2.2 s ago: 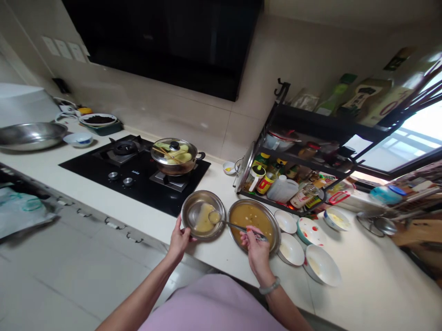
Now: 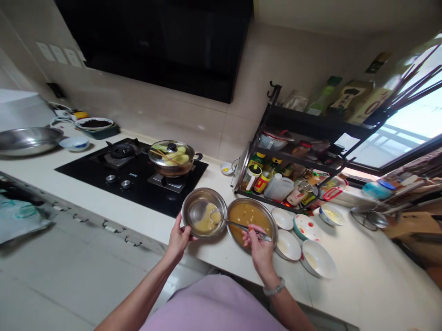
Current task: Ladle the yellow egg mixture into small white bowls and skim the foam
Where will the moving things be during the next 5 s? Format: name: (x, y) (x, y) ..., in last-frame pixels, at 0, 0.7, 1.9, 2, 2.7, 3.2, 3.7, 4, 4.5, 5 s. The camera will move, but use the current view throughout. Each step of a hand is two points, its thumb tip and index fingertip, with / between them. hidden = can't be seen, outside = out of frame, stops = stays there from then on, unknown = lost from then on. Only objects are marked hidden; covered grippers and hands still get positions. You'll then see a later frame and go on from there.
long-handled metal ladle: (241, 226) (271, 233) (241, 226) (242, 226) (262, 225) (260, 227) (233, 228) (240, 226) (254, 225) (270, 230)
right hand: (251, 228)/(249, 226) (277, 241)/(276, 236) (251, 228)/(250, 226) (252, 228)/(251, 226) (272, 229)/(273, 227) (265, 244)/(261, 237) (242, 235)/(239, 230) (250, 227)/(249, 226) (265, 228)/(265, 227) (277, 239)/(274, 233)

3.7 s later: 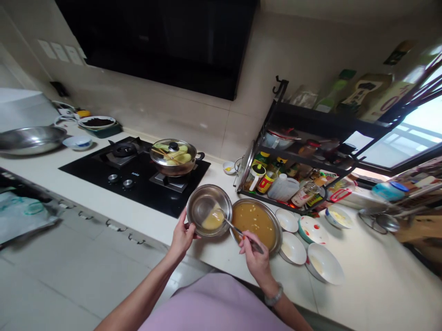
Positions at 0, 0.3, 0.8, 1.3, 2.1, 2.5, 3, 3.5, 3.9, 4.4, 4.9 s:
long-handled metal ladle: (236, 231) (243, 229) (258, 228) (274, 234) (239, 230) (244, 227) (257, 227) (273, 236) (248, 229) (245, 232) (261, 234)
right hand: (245, 239)/(242, 233) (254, 231)/(252, 229) (269, 232)/(270, 231) (282, 244)/(279, 238) (247, 234)/(244, 230) (254, 230)/(252, 228) (269, 232)/(269, 230) (279, 250)/(276, 243) (257, 245)/(253, 237) (257, 234)/(256, 232) (274, 238)/(274, 235)

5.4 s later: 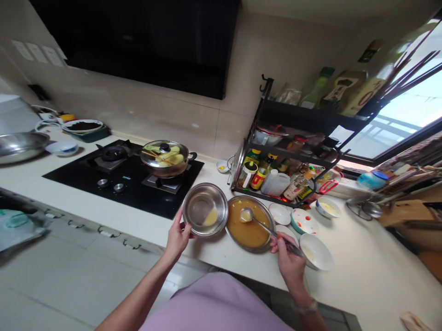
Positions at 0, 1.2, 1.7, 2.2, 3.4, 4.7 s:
long-handled metal ladle: (269, 231) (239, 233) (268, 231) (270, 236) (262, 232) (235, 217)
right hand: (279, 237)/(277, 233) (251, 233)/(251, 231) (280, 234)/(281, 233) (275, 247)/(269, 240) (269, 240)/(266, 236) (246, 216)/(245, 218)

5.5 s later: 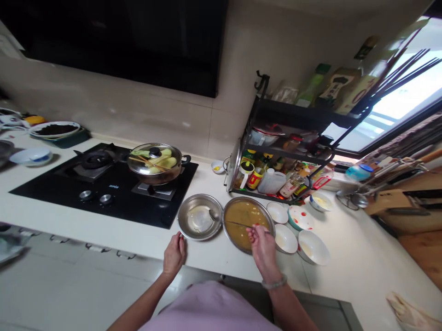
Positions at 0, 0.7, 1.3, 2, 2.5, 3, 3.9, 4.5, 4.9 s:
long-handled metal ladle: (238, 223) (268, 234) (261, 229) (229, 234) (262, 240) (268, 235) (246, 230) (271, 236) (277, 235)
right hand: (257, 223)/(255, 227) (279, 236)/(276, 235) (272, 233)/(271, 231) (237, 252)/(232, 245) (273, 246)/(270, 243) (280, 238)/(278, 236) (255, 246)/(250, 239) (283, 240)/(280, 238) (289, 236)/(285, 233)

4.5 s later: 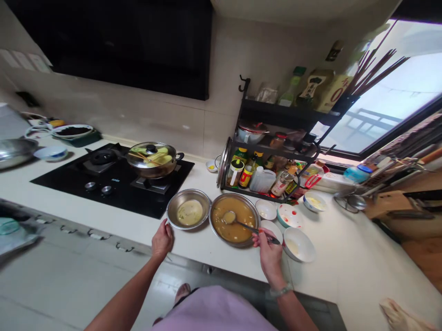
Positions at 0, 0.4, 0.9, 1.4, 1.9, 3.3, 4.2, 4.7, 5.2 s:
long-handled metal ladle: (251, 227) (256, 226) (231, 213) (227, 214) (245, 221) (231, 214) (247, 217) (218, 212) (244, 220)
right hand: (260, 230)/(260, 229) (266, 226)/(264, 225) (240, 212)/(238, 212) (236, 227)/(231, 221) (254, 222)/(253, 221) (241, 224)/(236, 219) (256, 217)/(256, 216) (226, 213)/(224, 212) (249, 228)/(244, 224)

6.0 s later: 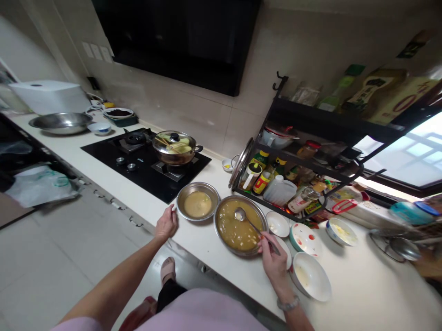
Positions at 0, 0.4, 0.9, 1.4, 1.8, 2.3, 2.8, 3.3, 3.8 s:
long-handled metal ladle: (256, 230) (250, 236) (257, 230) (251, 222) (223, 211) (245, 226) (256, 229) (256, 226) (228, 210)
right hand: (263, 238)/(260, 233) (258, 236)/(256, 235) (268, 234)/(267, 233) (261, 224)/(262, 223) (231, 217)/(228, 214) (249, 236)/(245, 230) (266, 233)/(266, 232) (267, 229)/(267, 228) (237, 209)/(236, 209)

